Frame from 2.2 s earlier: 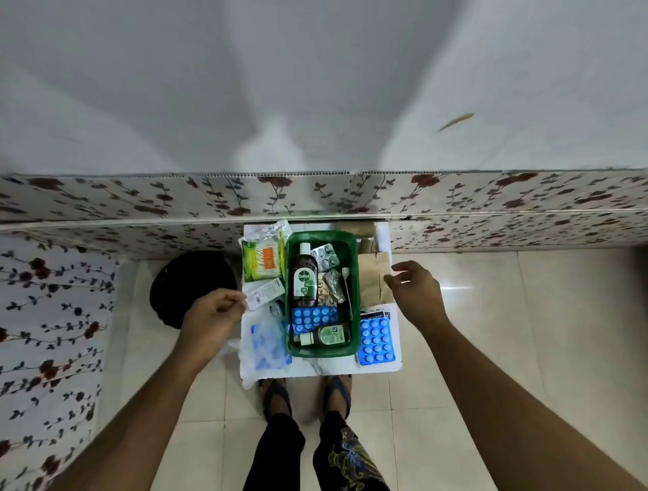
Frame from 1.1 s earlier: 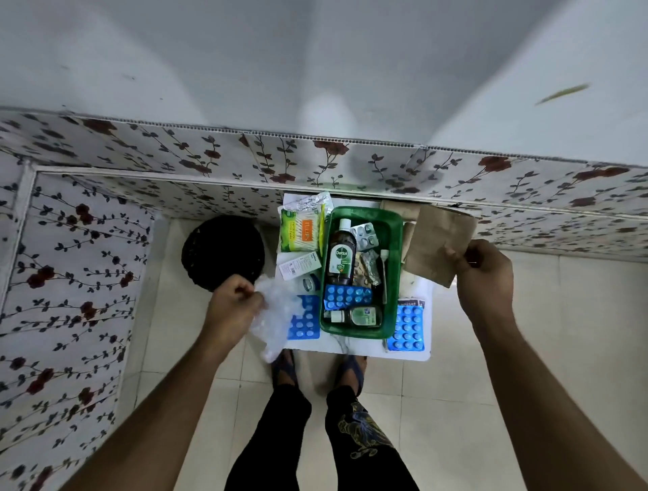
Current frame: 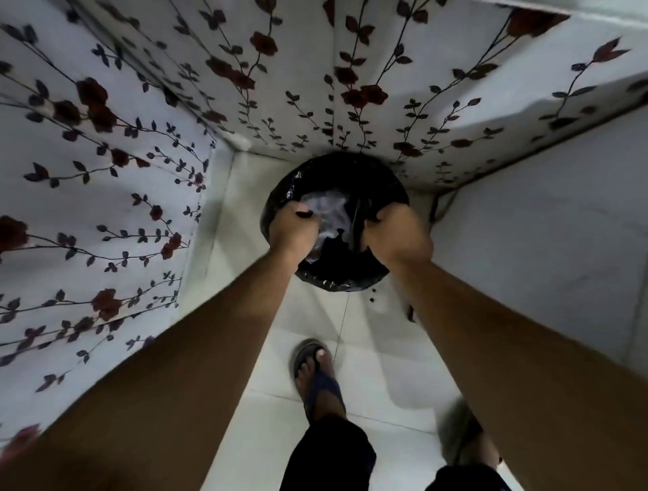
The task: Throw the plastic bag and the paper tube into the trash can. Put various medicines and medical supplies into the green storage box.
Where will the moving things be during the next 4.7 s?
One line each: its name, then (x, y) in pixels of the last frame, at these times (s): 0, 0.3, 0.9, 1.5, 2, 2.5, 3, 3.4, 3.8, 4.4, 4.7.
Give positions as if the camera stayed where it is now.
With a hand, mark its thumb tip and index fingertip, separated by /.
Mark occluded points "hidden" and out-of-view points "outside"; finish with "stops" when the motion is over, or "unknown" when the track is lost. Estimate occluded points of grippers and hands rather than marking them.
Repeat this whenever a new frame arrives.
left hand: (320, 216)/(313, 212) (320, 228)/(331, 222) outside outside unknown
right hand: (371, 223)/(373, 230) (400, 234)/(396, 226) unknown

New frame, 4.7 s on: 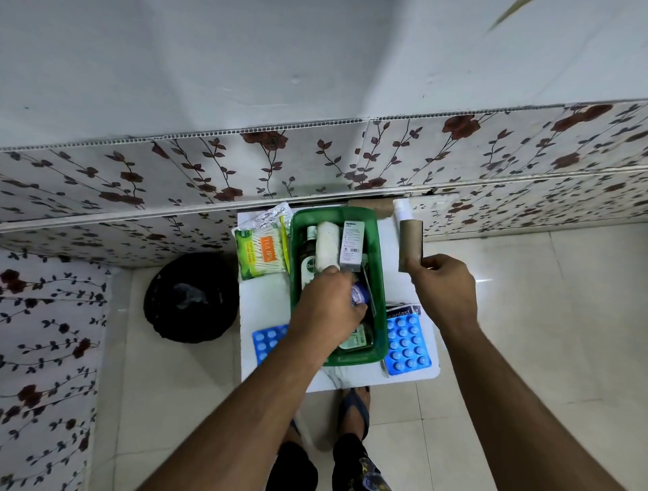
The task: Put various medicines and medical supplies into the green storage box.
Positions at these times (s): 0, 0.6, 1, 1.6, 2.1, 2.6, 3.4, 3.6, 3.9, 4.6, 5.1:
small blue-lidded jar: (358, 295) (344, 287) (344, 287) (344, 287) (344, 287) hidden hidden hidden hidden hidden hidden
brown bandage roll: (410, 245) (328, 315) (324, 330) (336, 331) stops
blue pill blister pack: (268, 343) (268, 343) (268, 343) (276, 355) (263, 344) (342, 274) (337, 294) stops
blue pill blister pack: (406, 343) (406, 343) (406, 343) (406, 343) (405, 344) (407, 344) (349, 260) (323, 253) (311, 249) (315, 244) (315, 244)
white ointment tube: (403, 210) (403, 210) (403, 210) (403, 210) (403, 210) (403, 210) (403, 210) (403, 210) (403, 210) (402, 229) (346, 284)
left hand: (363, 301)/(354, 280) (246, 278)/(252, 273) (252, 301)/(260, 297) (280, 352)/(262, 326) (256, 335)/(250, 327) (328, 250)/(331, 235) (250, 259)/(261, 250) (248, 274)/(260, 267) (246, 281)/(256, 274) (256, 266)/(246, 255) (278, 251)/(250, 253)
right hand: (413, 256)/(413, 267) (358, 336)/(371, 338) (372, 334)/(368, 328) (413, 314)/(415, 303) (404, 339)/(423, 321) (402, 336)/(426, 320) (347, 253)/(364, 228) (328, 249)/(345, 229) (324, 258)/(333, 237) (396, 231)/(407, 232) (335, 287)/(349, 289)

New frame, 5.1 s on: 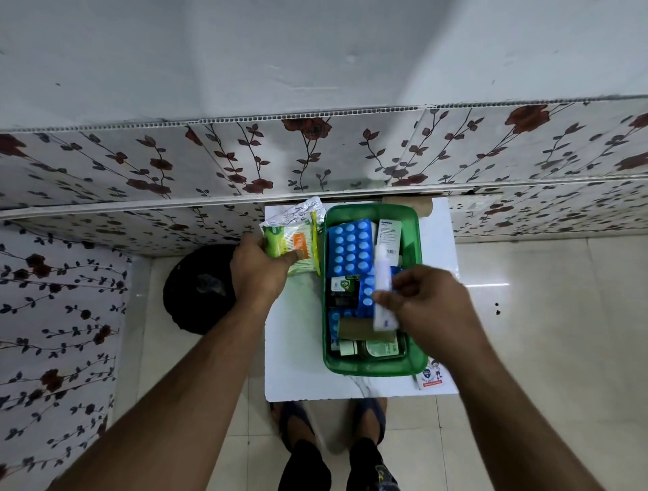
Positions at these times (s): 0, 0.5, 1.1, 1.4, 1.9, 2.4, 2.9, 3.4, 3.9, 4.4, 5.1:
brown bandage roll: (408, 205) (408, 205) (408, 205) (408, 205) (408, 205) (408, 205) (411, 208) (458, 245) (441, 238) (337, 252) (338, 251)
white ointment tube: (384, 289) (335, 322) (337, 327) stops
green cotton swab packet: (292, 245) (269, 246) (325, 268) (391, 310) (398, 315) (386, 311) stops
silver foil pill strip: (296, 213) (296, 213) (296, 213) (296, 213) (296, 213) (304, 219) (275, 224) (395, 244) stops
left hand: (307, 249)/(277, 249) (270, 250)/(231, 224) (329, 281)/(311, 246) (386, 312)/(374, 282) (379, 295)/(372, 262) (302, 243)/(284, 210) (266, 229)/(271, 220) (393, 245)/(370, 224) (353, 226)/(358, 226) (270, 248)/(283, 243) (321, 265)/(337, 262)
right hand: (372, 292)/(388, 294) (339, 323)/(350, 322) (412, 294)/(403, 295) (466, 292)/(458, 294) (457, 324)/(457, 321) (426, 243)/(426, 227) (412, 207)/(425, 217) (465, 250)/(468, 242) (440, 238)/(440, 240) (343, 230)/(352, 243) (451, 328)/(474, 319)

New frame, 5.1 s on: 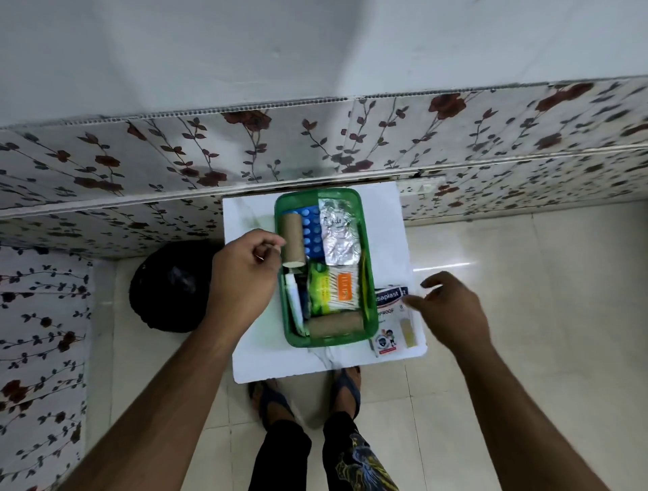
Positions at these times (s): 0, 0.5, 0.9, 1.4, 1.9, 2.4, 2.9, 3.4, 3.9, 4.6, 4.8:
Hansaplast plaster packet: (393, 320) (401, 320) (425, 285) (294, 245) (309, 238) (332, 229) stops
Hansaplast plaster packet: hidden hidden (400, 336) (394, 317) (419, 279) (407, 262) (328, 286) (321, 300) stops
green storage box: (326, 266) (326, 266) (326, 266) (326, 266) (326, 266) (326, 266) (326, 266) (326, 266) (327, 266) (360, 269) (325, 269)
left hand: (275, 249)/(289, 245) (289, 249)/(304, 244) (388, 261)/(377, 237) (273, 235)/(275, 224) (289, 228)/(280, 198) (337, 255)/(322, 218) (262, 244)/(267, 227) (254, 264)/(260, 246) (279, 282)/(285, 282) (244, 276)/(235, 288) (257, 268)/(244, 281)
right hand: (400, 299)/(421, 290) (399, 313)/(422, 297) (423, 286)/(431, 281) (387, 313)/(418, 288) (437, 262)/(441, 253) (423, 239)/(430, 224) (333, 271)/(341, 254) (323, 297)/(335, 255) (365, 276)/(367, 276) (401, 287)/(395, 281) (364, 281)/(363, 277)

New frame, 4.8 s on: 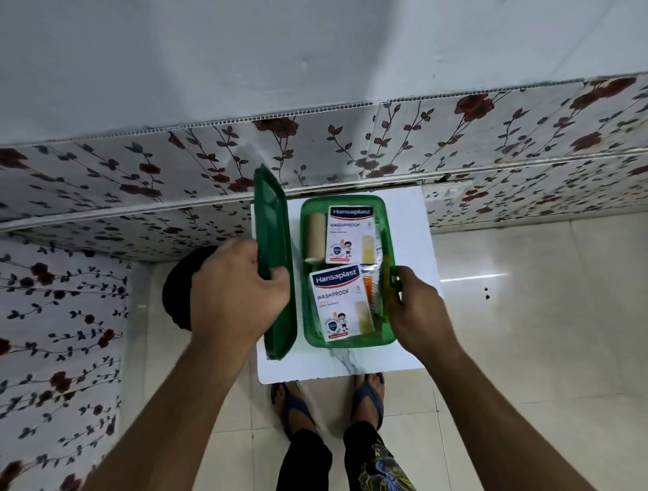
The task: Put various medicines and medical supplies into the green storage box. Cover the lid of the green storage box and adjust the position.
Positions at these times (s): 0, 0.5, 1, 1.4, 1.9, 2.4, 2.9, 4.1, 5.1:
green storage box: (348, 271) (383, 267) (383, 267) (383, 267) (383, 267) (352, 267) (354, 270) (355, 276) (356, 284)
green lid with yellow label: (274, 262) (332, 266) (333, 270) (350, 269) (350, 271) (351, 267) (353, 271) (355, 277) (356, 282)
left hand: (282, 268)/(270, 280) (385, 288)/(354, 265) (305, 240)/(284, 227) (323, 247)/(309, 224) (320, 251)/(316, 255) (318, 251)/(316, 257) (313, 195)/(314, 199) (326, 276)/(325, 264) (337, 353)/(332, 335)
right hand: (388, 284)/(387, 281) (416, 268)/(400, 265) (387, 240)/(383, 236) (382, 234)/(381, 225) (370, 252)/(388, 232) (376, 249)/(385, 228) (378, 193)/(371, 202) (381, 290)/(389, 265) (387, 349)/(389, 314)

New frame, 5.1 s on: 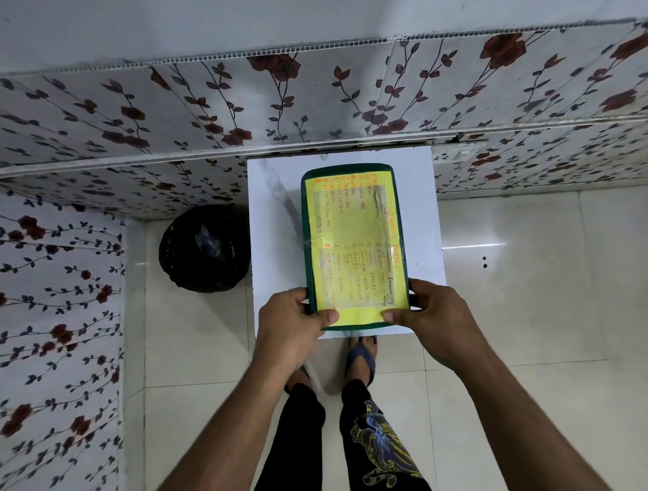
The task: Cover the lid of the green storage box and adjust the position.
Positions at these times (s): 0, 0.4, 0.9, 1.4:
left hand: (334, 316)/(329, 298) (341, 261)/(302, 240) (317, 166)/(325, 173) (328, 227)/(325, 215)
right hand: (384, 314)/(388, 279) (382, 251)/(400, 234) (391, 167)/(374, 171) (391, 215)/(380, 206)

